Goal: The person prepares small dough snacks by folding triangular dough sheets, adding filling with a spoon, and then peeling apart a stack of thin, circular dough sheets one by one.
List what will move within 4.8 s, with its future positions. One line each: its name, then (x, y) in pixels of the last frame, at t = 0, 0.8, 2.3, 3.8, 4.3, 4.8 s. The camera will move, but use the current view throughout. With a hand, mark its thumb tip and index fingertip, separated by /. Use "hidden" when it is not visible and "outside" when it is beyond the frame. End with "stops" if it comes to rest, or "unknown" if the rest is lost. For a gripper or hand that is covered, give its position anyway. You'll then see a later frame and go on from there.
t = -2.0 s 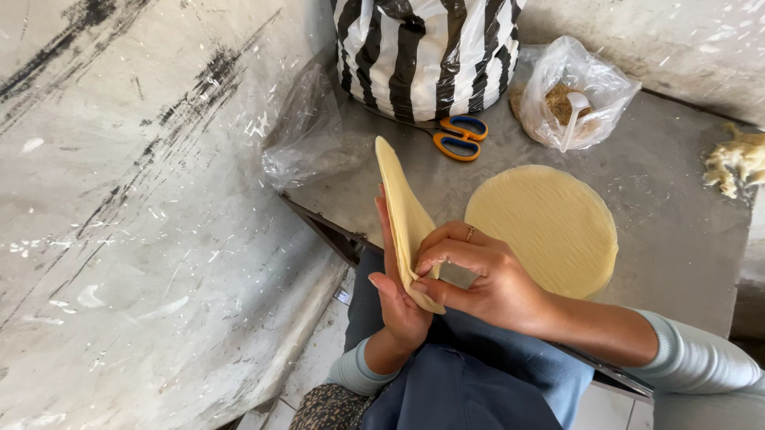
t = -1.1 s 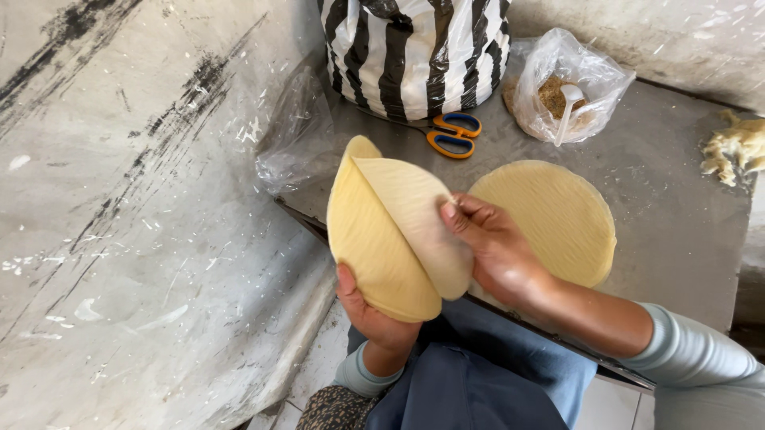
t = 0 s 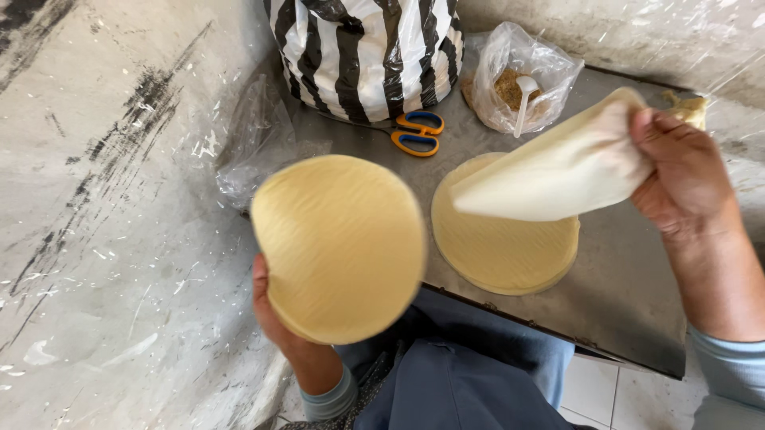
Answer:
stack of round yellow dough sheets: (339, 247) (294, 243) (326, 243) (395, 226) (398, 246) (388, 249)
thin round dough sheet: (556, 165) (494, 224) (506, 221) stops
thin round dough sheet: hidden hidden hidden (407, 258) (428, 229) (430, 218)
left hand: (261, 264)/(273, 249) (242, 278)/(253, 261) (283, 279)/(304, 245) (401, 264)/(375, 206) (359, 259)/(349, 209) (323, 253)/(325, 205)
right hand: (649, 111)/(626, 117) (523, 225)/(503, 214) (513, 288)/(493, 265) (427, 261)/(419, 257) (461, 206)/(462, 205) (479, 190)/(468, 189)

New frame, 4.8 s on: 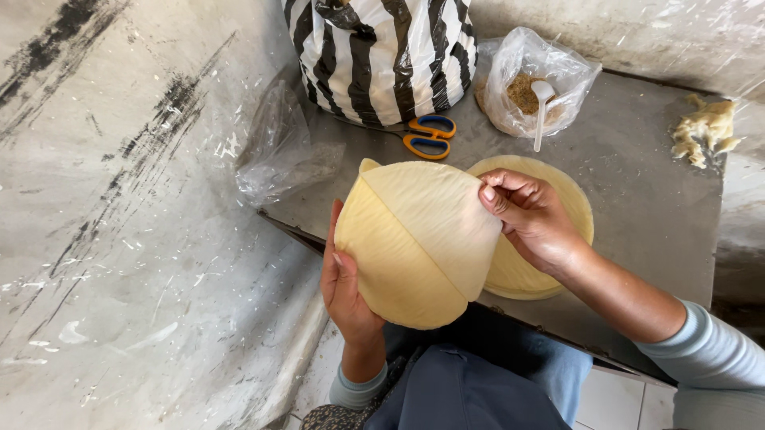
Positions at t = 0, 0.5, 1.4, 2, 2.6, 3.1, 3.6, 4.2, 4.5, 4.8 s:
stack of round yellow dough sheets: (397, 248) (368, 260) (340, 252) (300, 257) (316, 236) (345, 229) (449, 241) (436, 214) (426, 222) (416, 219)
thin round dough sheet: (440, 221) (460, 227) (491, 201) (595, 111) (513, 220) (510, 219) (525, 220) stops
left hand: (335, 250)/(338, 206) (285, 247)/(305, 207) (260, 252)/(271, 223) (236, 271)/(246, 242) (261, 250)/(273, 233) (286, 250)/(298, 228) (422, 327)/(439, 302) (443, 298)/(417, 221) (423, 315)/(448, 251) (447, 305)/(421, 282)
right hand: (488, 194)/(477, 193) (554, 177)/(545, 175) (589, 157)/(574, 153) (603, 141)/(583, 128) (502, 285)/(480, 256) (476, 296)/(474, 260) (506, 263)/(458, 222) (460, 297)/(451, 246) (457, 314)/(446, 268) (477, 270)/(466, 262)

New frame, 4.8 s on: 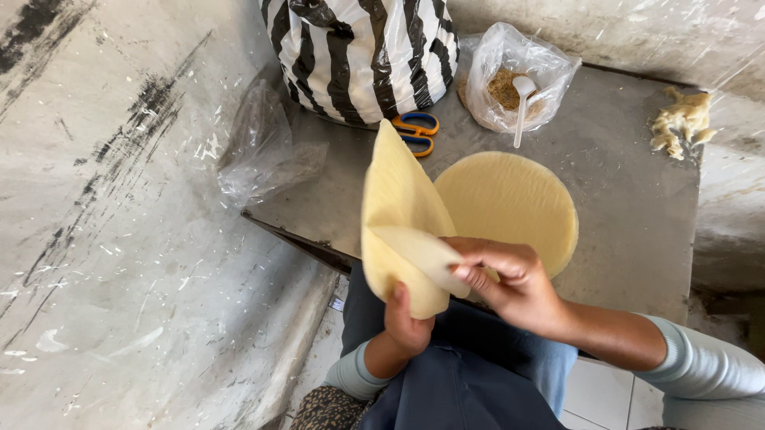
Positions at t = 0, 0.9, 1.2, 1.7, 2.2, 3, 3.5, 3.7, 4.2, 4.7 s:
stack of round yellow dough sheets: (400, 215) (374, 233) (355, 229) (289, 243) (298, 238) (378, 249) (407, 232) (441, 246) (378, 247) (331, 269)
thin round dough sheet: (424, 253) (468, 209) (496, 189) (642, 95) (490, 205) stops
thin round dough sheet: hidden hidden hidden hidden hidden hidden (413, 237) (447, 231) (485, 192) (583, 167)
left hand: (434, 302)/(407, 280) (303, 237)/(330, 212) (279, 242)/(306, 211) (237, 279)/(241, 291) (242, 268)/(254, 237) (299, 242)/(325, 222) (366, 321)/(401, 260) (422, 300)/(416, 278) (315, 273)/(324, 255) (269, 272)/(286, 234)
right hand: (460, 267)/(449, 259) (570, 159)/(547, 162) (611, 136)/(592, 138) (638, 106)/(628, 106) (500, 283)/(474, 249) (444, 285)/(417, 279) (459, 304)/(466, 290) (487, 267)/(491, 262) (591, 132)/(575, 143) (712, 107)/(686, 107)

